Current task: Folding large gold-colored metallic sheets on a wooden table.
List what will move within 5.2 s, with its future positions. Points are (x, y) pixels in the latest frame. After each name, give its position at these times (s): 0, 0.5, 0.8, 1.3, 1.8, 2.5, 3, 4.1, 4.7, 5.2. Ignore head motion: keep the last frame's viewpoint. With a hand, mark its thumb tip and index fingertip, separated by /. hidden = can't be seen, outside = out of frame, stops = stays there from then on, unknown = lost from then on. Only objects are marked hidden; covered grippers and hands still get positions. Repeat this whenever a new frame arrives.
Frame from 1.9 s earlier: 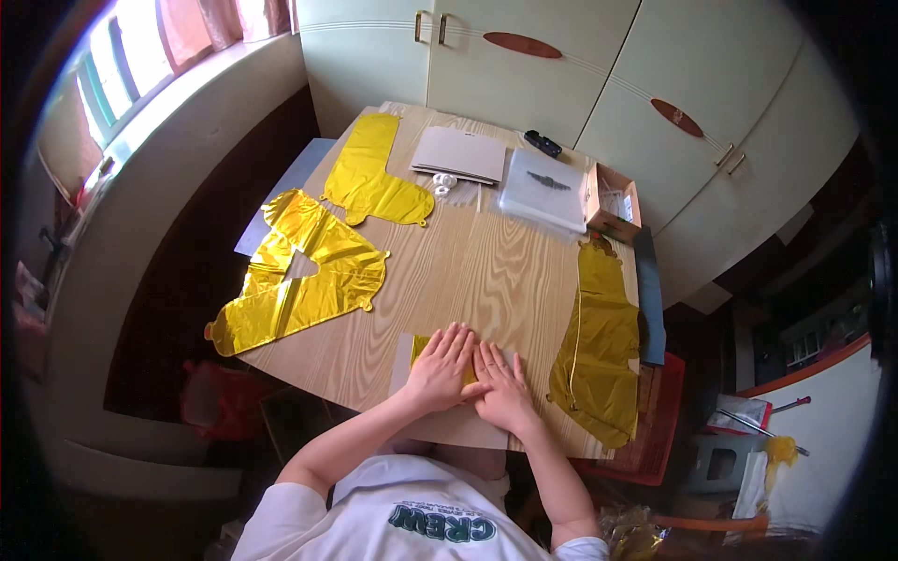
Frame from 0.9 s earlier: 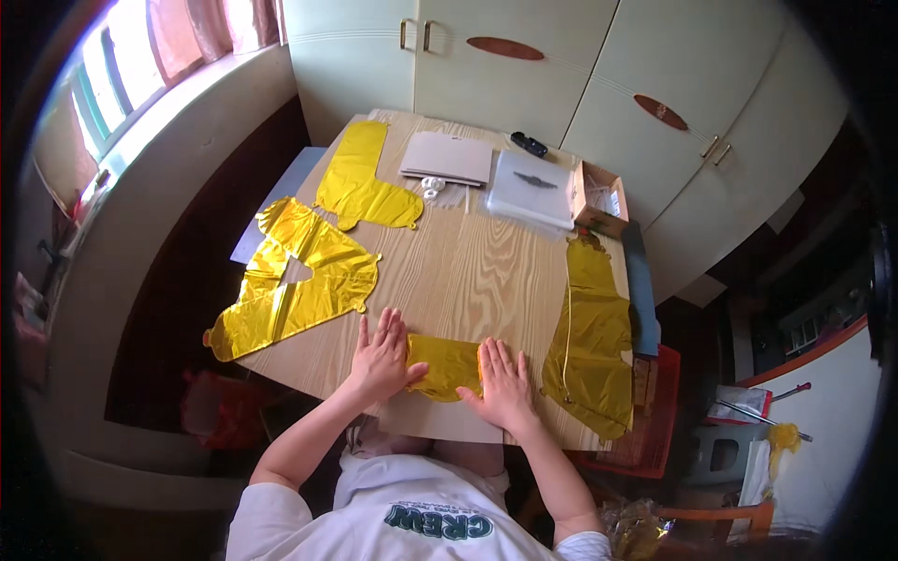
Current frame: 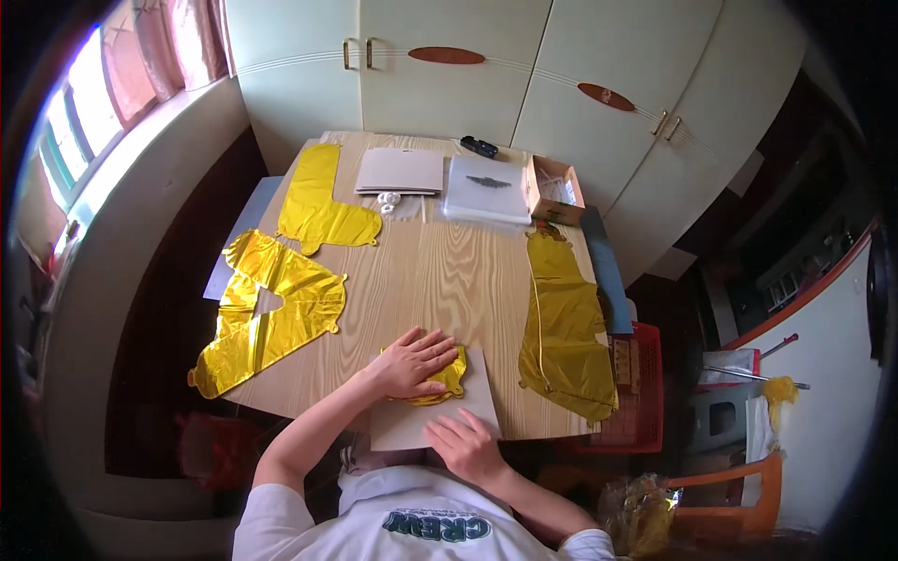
cardboard backing card with FALL print: (435, 401) (542, 405) (554, 354) (528, 352) stops
left hand: (444, 388)/(455, 348) (435, 401)/(451, 362) (432, 402)/(445, 370) (441, 412)/(449, 372) unknown
right hand: (438, 445)/(431, 429) (588, 445)/(583, 429) (553, 402)/(547, 389) (457, 430)/(449, 414) (456, 429)/(448, 413) (446, 378)/(446, 349) unknown

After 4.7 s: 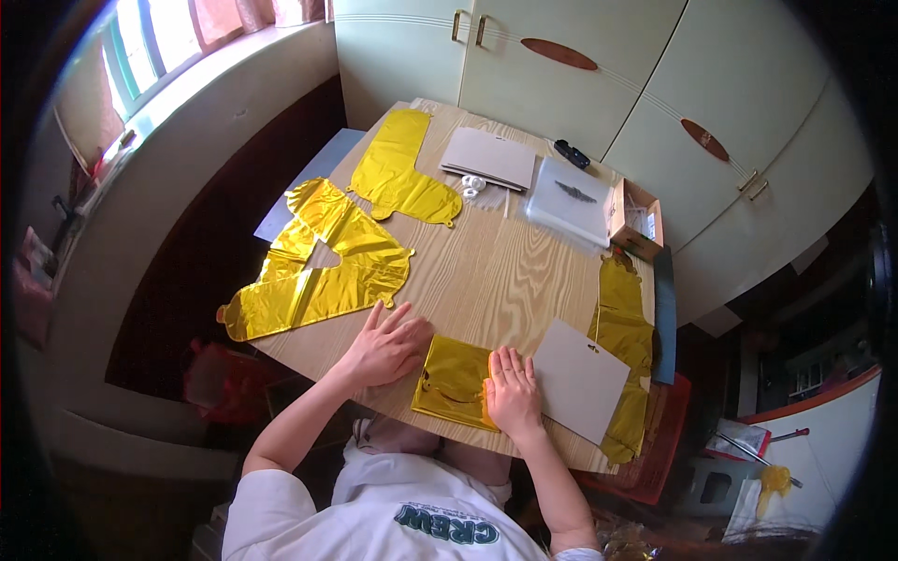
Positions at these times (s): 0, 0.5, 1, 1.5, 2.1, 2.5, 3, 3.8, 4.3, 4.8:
left hand: (417, 357)/(422, 328) (501, 406)/(494, 349) (492, 403)/(479, 343) (439, 372)/(430, 326) (494, 414)/(487, 359) (500, 418)/(485, 351) (496, 414)/(484, 352) (472, 416)/(446, 359) (464, 400)/(438, 351) (494, 402)/(477, 343)

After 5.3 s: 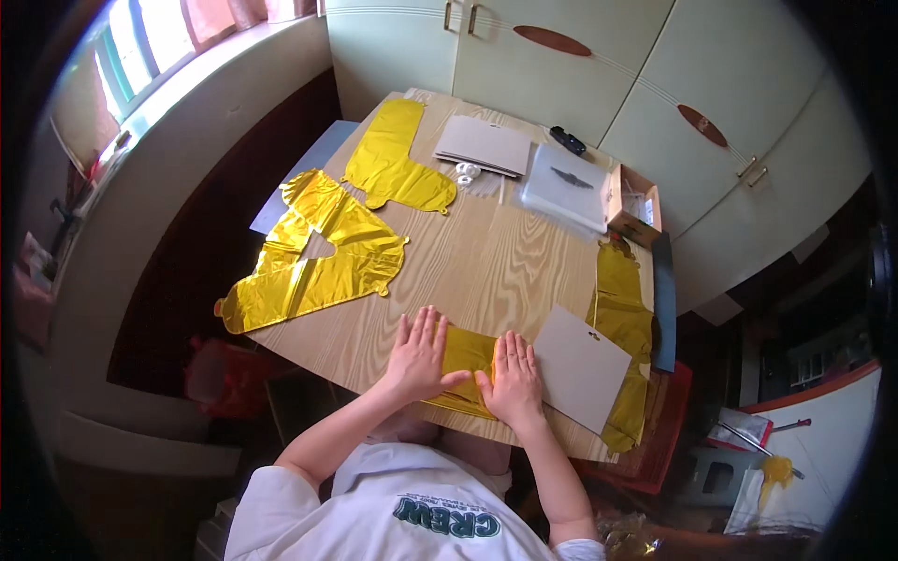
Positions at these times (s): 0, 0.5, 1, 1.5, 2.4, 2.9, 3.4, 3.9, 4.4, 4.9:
folded gold foil balloon: (460, 372) (442, 392) (439, 385) (385, 366) (359, 326) (438, 370) (446, 369) stops
cardboard backing card with FALL print: (579, 367) (579, 367) (544, 400) (519, 364) (474, 373) (464, 376) stops
left hand: (468, 374)/(441, 316) (437, 429)/(452, 393) (397, 422)/(413, 401) (349, 361)/(373, 356) (325, 327)/(348, 320) (411, 365)/(433, 364) (421, 363)/(440, 368) (417, 375)/(419, 369) (437, 404)/(446, 343) (418, 415)/(443, 341)
right hand: (480, 372)/(504, 336) (474, 402)/(497, 361) (514, 448)/(524, 418) (566, 369)/(580, 345) (433, 404)/(435, 386) (500, 397)/(513, 373) (493, 390)/(504, 365) (467, 368)/(477, 331) (456, 386)/(464, 339) (457, 414)/(466, 340)

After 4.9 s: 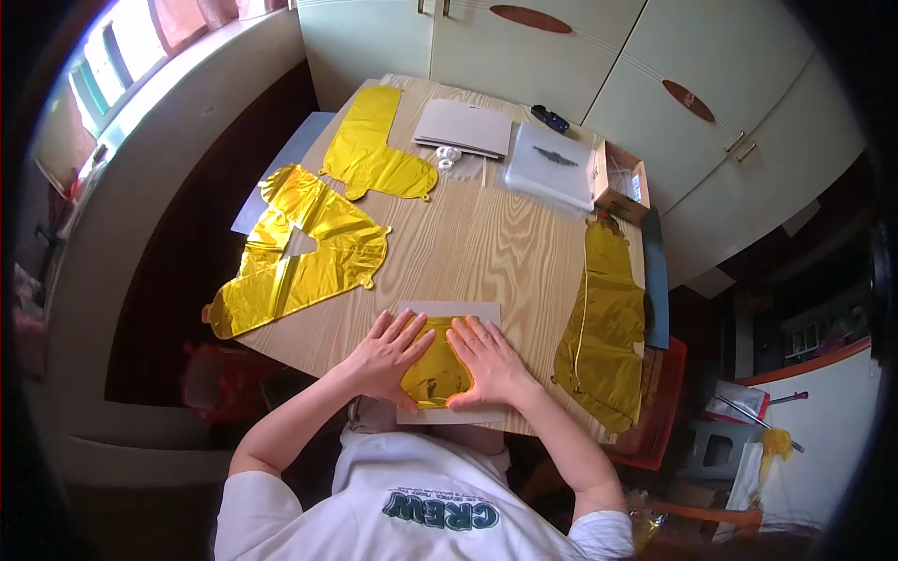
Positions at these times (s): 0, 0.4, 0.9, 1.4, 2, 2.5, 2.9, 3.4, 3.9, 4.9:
folded gold foil balloon: (438, 363) (436, 364) (403, 374) (391, 379) (382, 375) (383, 374) (391, 370) (394, 370) (417, 382) (413, 361)
cardboard backing card with FALL print: (449, 363) (449, 365) (417, 374) (405, 376) (397, 374) (396, 372) (404, 367) (408, 368) (432, 381) (430, 358)
clear plastic bag with black print: (551, 165) (551, 165) (551, 165) (551, 165) (544, 162) (550, 171) (529, 255) (514, 281) (510, 296) (508, 310)
left hand: (411, 408)/(431, 331) (398, 407)/(389, 365) (380, 416)/(387, 418) (374, 414)/(380, 413) (368, 416)/(372, 402) (365, 412)/(374, 409) (376, 408)/(383, 408) (383, 414)/(391, 412) (400, 417)/(408, 417) (398, 397)/(409, 396)
right hand: (450, 404)/(454, 329) (451, 409)/(447, 336) (446, 330)/(441, 286) (534, 186)/(558, 171) (547, 177)/(547, 176) (534, 204)/(536, 205) (494, 290)/(498, 274) (482, 312)/(493, 287) (485, 324)/(488, 319) (481, 338)/(487, 334)

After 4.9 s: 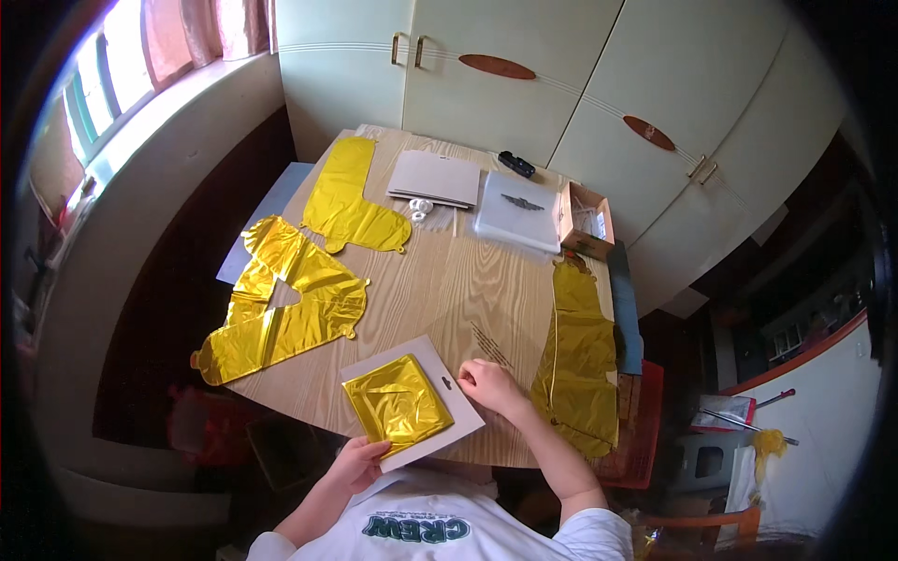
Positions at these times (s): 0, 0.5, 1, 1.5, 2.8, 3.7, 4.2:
folded gold foil balloon: (397, 404) (402, 408) (407, 405) (400, 402) (384, 428) (399, 413) (399, 405)
cardboard backing card with FALL print: (413, 401) (416, 403) (418, 400) (411, 395) (401, 422) (410, 409) (409, 399)
clear plastic bag with black print: (483, 353) (482, 363) (472, 362) (455, 354) (411, 391) (402, 403) (402, 398)
left hand: (385, 438)/(395, 437) (398, 445)/(406, 443) (410, 442)/(419, 441) (409, 442)/(417, 440) (391, 468)/(399, 468) (390, 459)/(392, 461) (393, 450)/(395, 455)
right hand: (460, 380)/(465, 376) (457, 386)/(461, 382) (449, 391)/(455, 390) (435, 382)/(440, 383) (403, 423)/(404, 423) (396, 450)/(398, 447) (400, 455)/(397, 439)

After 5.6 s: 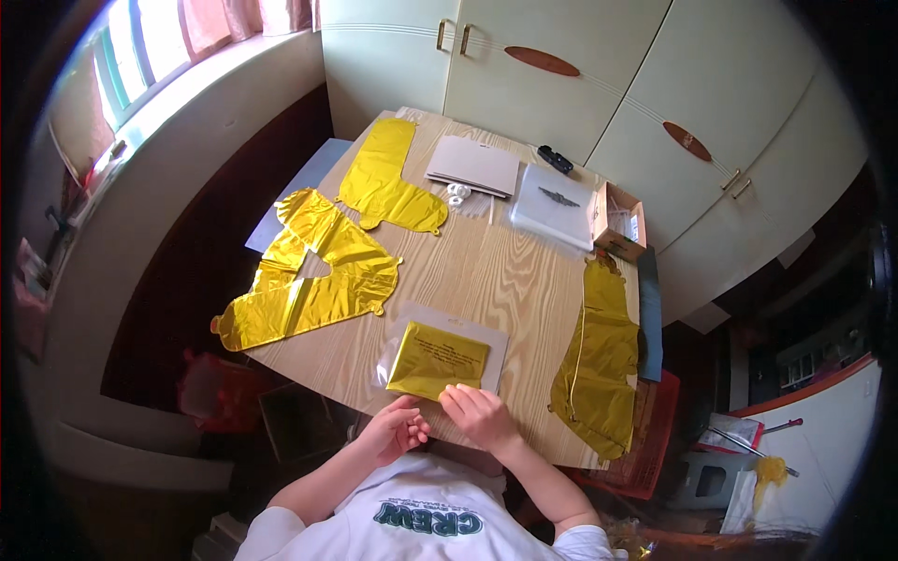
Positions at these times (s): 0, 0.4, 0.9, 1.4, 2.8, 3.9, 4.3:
folded gold foil balloon: (439, 363) (463, 334) (472, 320) (475, 316) (457, 336) (442, 345) (442, 342)
cardboard backing card with FALL print: (449, 359) (471, 336) (477, 333) (480, 328) (468, 338) (452, 340) (449, 336)
clear plastic bag with black print: (442, 358) (466, 333) (474, 328) (476, 322) (464, 335) (446, 339) (445, 335)
left hand: (414, 410)/(423, 396) (382, 316)/(393, 322) (447, 208)/(446, 208) (452, 219)/(451, 217) (470, 413)/(447, 373) (465, 389)/(486, 356) (468, 376)/(488, 349)
right hand: (453, 406)/(447, 394) (491, 363)/(488, 356) (510, 342)/(502, 342) (513, 339)/(505, 339) (479, 373)/(477, 368) (492, 343)/(491, 335) (489, 217)/(503, 206)

